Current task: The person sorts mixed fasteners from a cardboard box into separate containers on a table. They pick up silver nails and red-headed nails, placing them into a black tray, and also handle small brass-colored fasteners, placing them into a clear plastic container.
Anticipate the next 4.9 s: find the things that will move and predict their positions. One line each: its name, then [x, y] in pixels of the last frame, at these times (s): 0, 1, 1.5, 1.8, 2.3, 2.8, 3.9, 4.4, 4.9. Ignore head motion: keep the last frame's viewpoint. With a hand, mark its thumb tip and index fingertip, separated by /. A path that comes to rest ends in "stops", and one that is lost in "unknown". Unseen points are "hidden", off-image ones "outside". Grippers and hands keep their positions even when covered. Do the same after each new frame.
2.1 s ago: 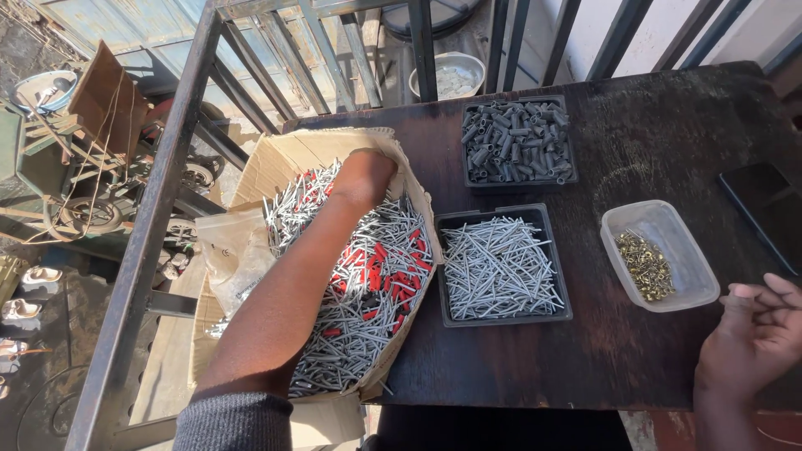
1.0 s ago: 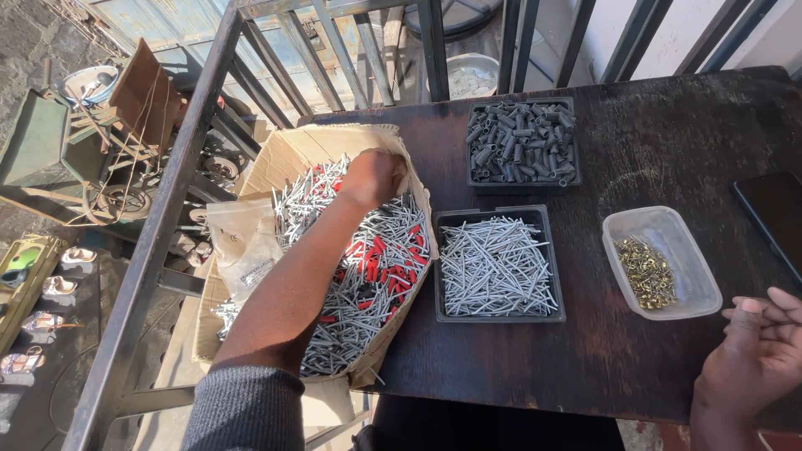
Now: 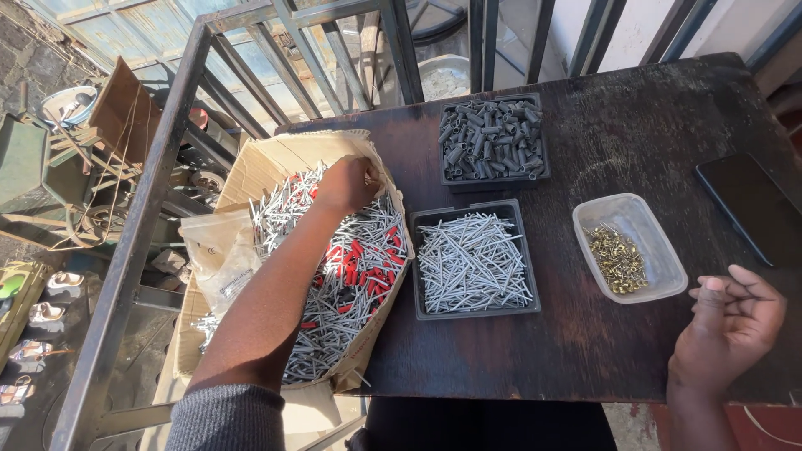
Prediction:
small brass fasteners: hidden [421, 183] [570, 228] [463, 212] [327, 193] hidden [365, 189] hidden hidden
left hand: [376, 185]/[371, 182] [424, 171]/[400, 191] [579, 237]/[586, 238] [544, 228]/[552, 207] [341, 192]/[352, 196] [349, 205]/[369, 191] [353, 200]/[370, 193] [361, 193]/[367, 198] [359, 190]/[371, 193]
right hand: [718, 277]/[737, 274] [691, 275]/[693, 261] [652, 252]/[593, 227] [679, 250]/[622, 224] [646, 244]/[641, 227] [665, 270]/[671, 261] [663, 295]/[667, 285] stops

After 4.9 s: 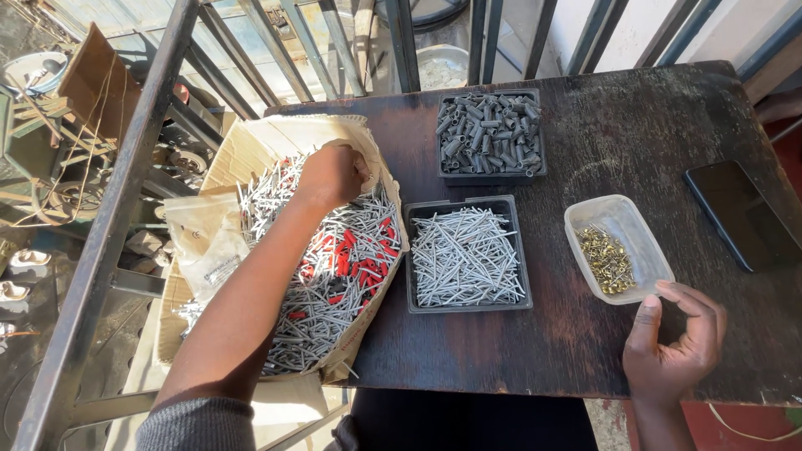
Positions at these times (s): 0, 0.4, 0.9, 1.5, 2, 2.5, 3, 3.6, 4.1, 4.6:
left hand: [354, 177]/[366, 181] [497, 296]/[504, 285] [364, 199]/[389, 197] [360, 174]/[356, 181] [352, 182]/[348, 185] [362, 180]/[354, 182] [350, 171]/[340, 177] [335, 172]/[350, 175] [353, 187]/[363, 193] [355, 182]/[353, 193]
right hand: [657, 295]/[662, 287] [555, 294]/[505, 280] [666, 257]/[660, 236] [648, 302]/[654, 290] [648, 301]/[655, 289] [655, 303]/[655, 290] [643, 310]/[640, 294] [616, 303]/[625, 292] [594, 314]/[597, 306] [590, 316]/[593, 306]

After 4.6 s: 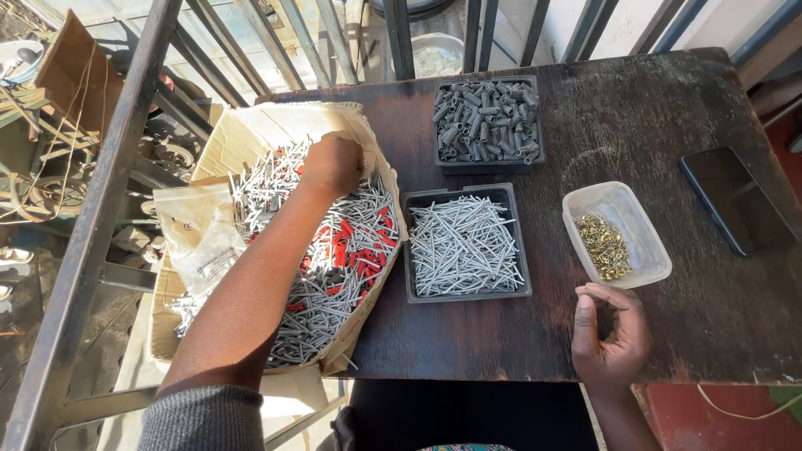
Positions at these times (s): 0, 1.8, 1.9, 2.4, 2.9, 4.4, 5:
left hand: [348, 170]/[347, 181] [341, 178]/[344, 178] [346, 176]/[349, 172] [346, 182]/[348, 179] [343, 179]/[349, 173] [333, 188]/[334, 184] [324, 183]/[330, 189]
right hand: [588, 298]/[590, 288] [620, 144]/[620, 122] [549, 130]/[544, 115] [361, 164]/[367, 165] [365, 181]/[366, 183] [355, 189]/[360, 188] [343, 187]/[350, 191]

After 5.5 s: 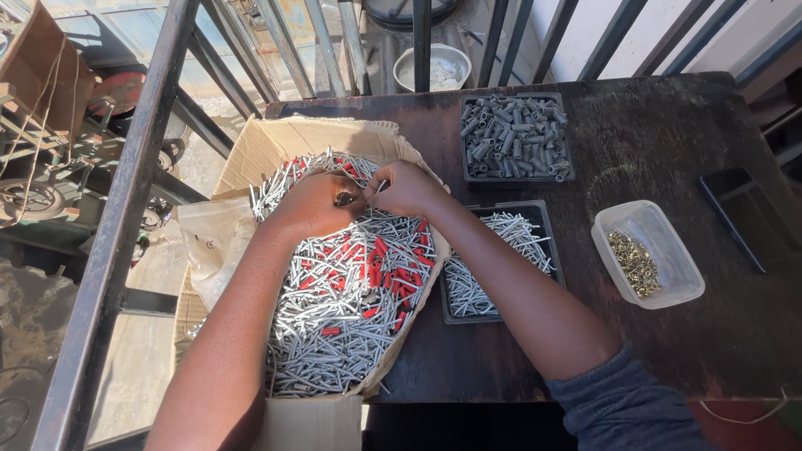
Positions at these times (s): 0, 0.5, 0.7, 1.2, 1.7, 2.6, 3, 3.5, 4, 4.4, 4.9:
silver nail: [380, 187] [378, 169] [378, 171] [371, 170] [381, 170] hidden hidden hidden hidden hidden hidden
dark grey plastic sleeve: hidden hidden hidden hidden hidden hidden hidden hidden [370, 171] [590, 74] [577, 76]
left hand: [368, 204]/[366, 203] [364, 198]/[360, 200] [359, 192]/[358, 193] [359, 190]/[357, 185] [339, 182]/[344, 184] [336, 164]/[346, 154] [334, 150]/[338, 152] [331, 153]/[337, 151] [336, 153]/[341, 153] stops
right hand: [374, 202]/[368, 201] [367, 182]/[357, 166] [363, 185]/[358, 169] [370, 166]/[362, 167] [372, 162]/[366, 163] [488, 205]/[474, 197] [386, 192]/[376, 192] [392, 204]/[383, 194] [369, 179]/[364, 167] [589, 79]/[591, 71] [581, 79]/[579, 63]

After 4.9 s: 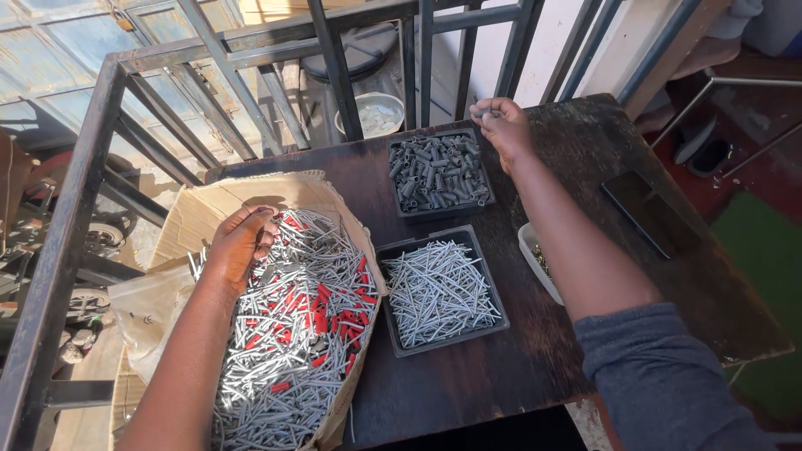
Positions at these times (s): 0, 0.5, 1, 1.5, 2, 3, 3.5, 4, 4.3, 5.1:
small brass fasteners: hidden hidden hidden hidden hidden [271, 231] [280, 249] [269, 232] [258, 231] [258, 231]
left hand: [271, 213]/[276, 213] [273, 215]/[277, 215] [272, 211]/[281, 210] [263, 207]/[268, 206] [260, 200]/[262, 201] [255, 187]/[283, 204] [264, 191]/[312, 219] [245, 189]/[279, 208] [238, 187]/[273, 204] [240, 185]/[272, 202]
right hand: [484, 115]/[480, 102] [467, 121]/[451, 118] [429, 99]/[430, 94] [331, 235]/[333, 239] [321, 237]/[324, 240] [322, 238]/[323, 239] [303, 221]/[291, 217] [312, 226]/[309, 226] [334, 241]/[328, 246] [321, 243]/[324, 248]

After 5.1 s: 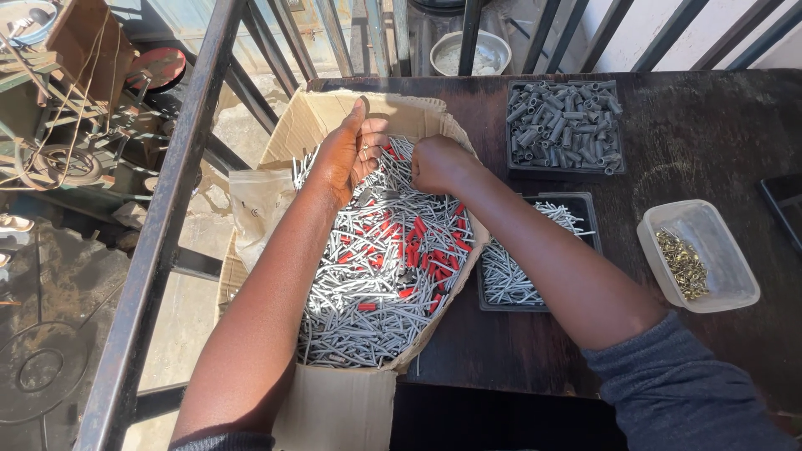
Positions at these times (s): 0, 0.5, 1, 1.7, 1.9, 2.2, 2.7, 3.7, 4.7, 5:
left hand: [359, 99]/[384, 126] [364, 103]/[388, 128] [372, 117]/[392, 143] [377, 122]/[392, 137] [374, 135]/[385, 124] [379, 132]/[391, 128] [389, 127]/[404, 159] [381, 116]/[384, 132] [383, 120]/[387, 141] [383, 118]/[386, 139]
right hand: [414, 181]/[416, 187] [402, 163]/[412, 164] [404, 166]/[412, 170] [426, 152]/[415, 150] [431, 173]/[429, 172] [427, 183]/[429, 184] [409, 149]/[403, 151] [417, 186]/[412, 187] [428, 177]/[433, 174] [428, 177]/[433, 173]

